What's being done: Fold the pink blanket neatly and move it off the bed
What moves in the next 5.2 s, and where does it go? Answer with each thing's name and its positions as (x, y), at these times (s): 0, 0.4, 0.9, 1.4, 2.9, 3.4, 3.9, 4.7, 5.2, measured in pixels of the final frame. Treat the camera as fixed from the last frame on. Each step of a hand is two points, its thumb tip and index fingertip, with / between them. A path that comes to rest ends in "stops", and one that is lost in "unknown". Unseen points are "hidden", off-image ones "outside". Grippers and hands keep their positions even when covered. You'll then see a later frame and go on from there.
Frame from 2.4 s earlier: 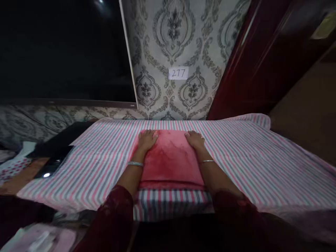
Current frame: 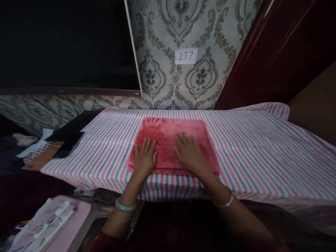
left hand: (155, 152)/(155, 141) (151, 149)/(152, 139) (152, 150)/(152, 140) (160, 125)/(161, 119) (161, 126)/(160, 119) (149, 150)/(149, 140) (161, 163)/(160, 148) (140, 168)/(144, 154) (132, 169)/(139, 157)
right hand: (174, 147)/(173, 136) (156, 148)/(153, 138) (185, 152)/(188, 141) (170, 124)/(170, 114) (200, 132)/(202, 125) (209, 158)/(212, 147) (182, 166)/(181, 150) (205, 173)/(200, 154) (209, 173)/(201, 158)

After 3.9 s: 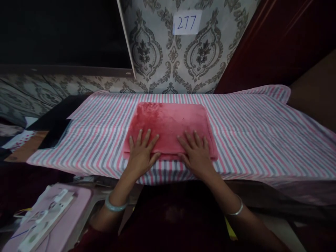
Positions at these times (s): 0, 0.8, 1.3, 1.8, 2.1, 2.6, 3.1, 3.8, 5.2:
left hand: (158, 150)/(156, 134) (136, 155)/(139, 141) (127, 157)/(134, 144) (147, 137)/(148, 125) (149, 140)/(148, 128) (149, 137)/(148, 125) (159, 121)/(156, 112) (154, 115)/(146, 108) (161, 135)/(160, 122)
right hand: (179, 152)/(178, 136) (202, 157)/(198, 139) (206, 157)/(200, 143) (154, 140)/(150, 127) (164, 142)/(166, 130) (181, 135)/(182, 123) (169, 117)/(171, 109) (174, 116)/(177, 109) (175, 117)/(177, 109)

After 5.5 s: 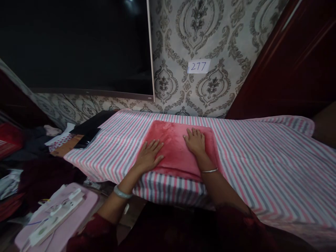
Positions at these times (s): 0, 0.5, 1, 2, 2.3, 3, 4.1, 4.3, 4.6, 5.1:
folded pink blanket: (180, 149) (180, 149) (180, 149) (177, 146) (183, 133) (187, 135) (181, 156) (180, 156) (175, 150) (176, 150)
left hand: (163, 155)/(163, 144) (152, 169)/(153, 152) (139, 164)/(147, 151) (209, 165)/(212, 156) (210, 118)/(208, 117) (158, 97)/(158, 98) (150, 138)/(153, 140) unknown
right hand: (185, 135)/(188, 129) (173, 171)/(168, 157) (214, 178)/(204, 161) (217, 168)/(216, 151) (216, 165)/(213, 158) (216, 148)/(207, 142) (210, 146)/(207, 146) (211, 143)/(210, 139) (205, 136)/(207, 131) (205, 133)/(207, 132)

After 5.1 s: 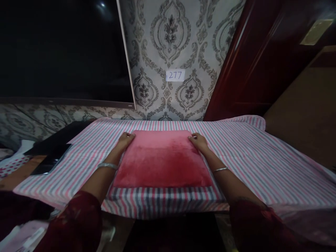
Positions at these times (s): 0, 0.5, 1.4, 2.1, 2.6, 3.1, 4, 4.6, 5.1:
left hand: (135, 135)/(132, 137) (135, 134)/(131, 137) (138, 136)/(136, 135) (130, 161)/(127, 151) (125, 161)/(121, 154) (158, 137)/(154, 129) (147, 133)/(142, 132) (146, 130)/(145, 133) (142, 130)/(143, 128)
right hand: (188, 138)/(189, 137) (192, 136)/(194, 137) (189, 137)/(190, 132) (199, 161)/(201, 149) (202, 162)/(203, 153) (169, 134)/(170, 127) (170, 136)/(172, 131) (177, 132)/(177, 133) (178, 132)/(177, 133)

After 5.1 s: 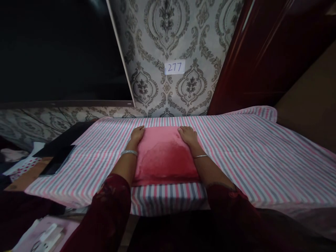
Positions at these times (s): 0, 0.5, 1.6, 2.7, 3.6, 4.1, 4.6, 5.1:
left hand: (143, 128)/(143, 125) (174, 179)/(181, 167) (162, 181)/(165, 168) (147, 182)/(149, 168) (147, 180)/(147, 164) (163, 154)/(168, 144) (171, 135)/(171, 129) (186, 137)/(190, 132)
right hand: (179, 128)/(179, 129) (165, 146)/(158, 141) (154, 141)/(149, 135) (135, 148)/(132, 139) (135, 136)/(133, 130) (164, 172)/(157, 157) (164, 169)/(157, 156) (175, 164)/(169, 153)

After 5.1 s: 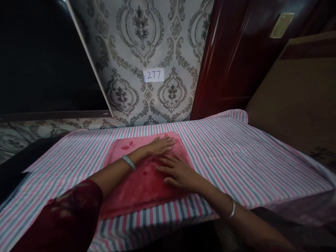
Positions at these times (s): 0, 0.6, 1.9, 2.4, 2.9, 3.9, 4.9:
left hand: (171, 148)/(175, 142) (173, 137)/(175, 134) (115, 182)/(108, 166) (108, 183)/(104, 174) (107, 186)/(103, 173) (146, 189)/(142, 170) unknown
right hand: (160, 183)/(153, 169) (165, 185)/(158, 168) (184, 168)/(181, 156) (186, 167)/(188, 156) (188, 170)/(188, 156) (149, 188)/(147, 171) (186, 168)/(186, 159)

